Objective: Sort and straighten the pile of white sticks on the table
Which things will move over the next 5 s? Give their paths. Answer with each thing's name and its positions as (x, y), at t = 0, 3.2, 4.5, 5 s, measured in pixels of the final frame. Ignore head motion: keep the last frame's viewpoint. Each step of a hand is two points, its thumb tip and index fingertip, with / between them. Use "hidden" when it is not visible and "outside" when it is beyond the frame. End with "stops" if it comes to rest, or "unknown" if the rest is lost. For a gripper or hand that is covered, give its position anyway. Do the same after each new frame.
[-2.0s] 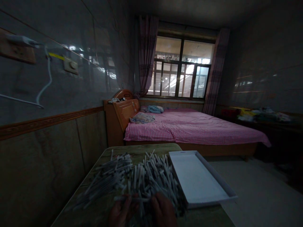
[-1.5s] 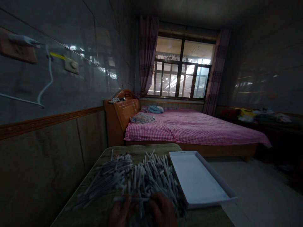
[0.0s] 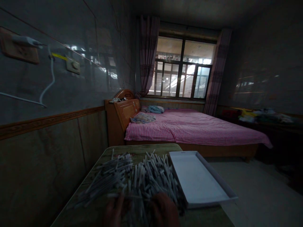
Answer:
white stick: hidden (143, 202) (133, 202) (124, 193)
left hand: (120, 190)/(120, 196) (131, 209)/(135, 202) (135, 199)/(137, 200) unknown
right hand: (154, 203)/(151, 205) (157, 200)/(157, 206) (153, 201)/(147, 211) unknown

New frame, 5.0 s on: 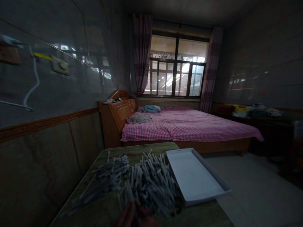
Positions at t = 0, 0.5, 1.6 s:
white stick: (120, 195) (112, 188) hidden

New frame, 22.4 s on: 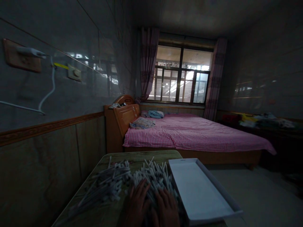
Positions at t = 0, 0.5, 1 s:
left hand: (145, 197)/(150, 185) (139, 194)/(143, 185) (113, 193)/(117, 188)
right hand: (157, 208)/(154, 193) (144, 217)/(144, 209) (143, 218)/(141, 215)

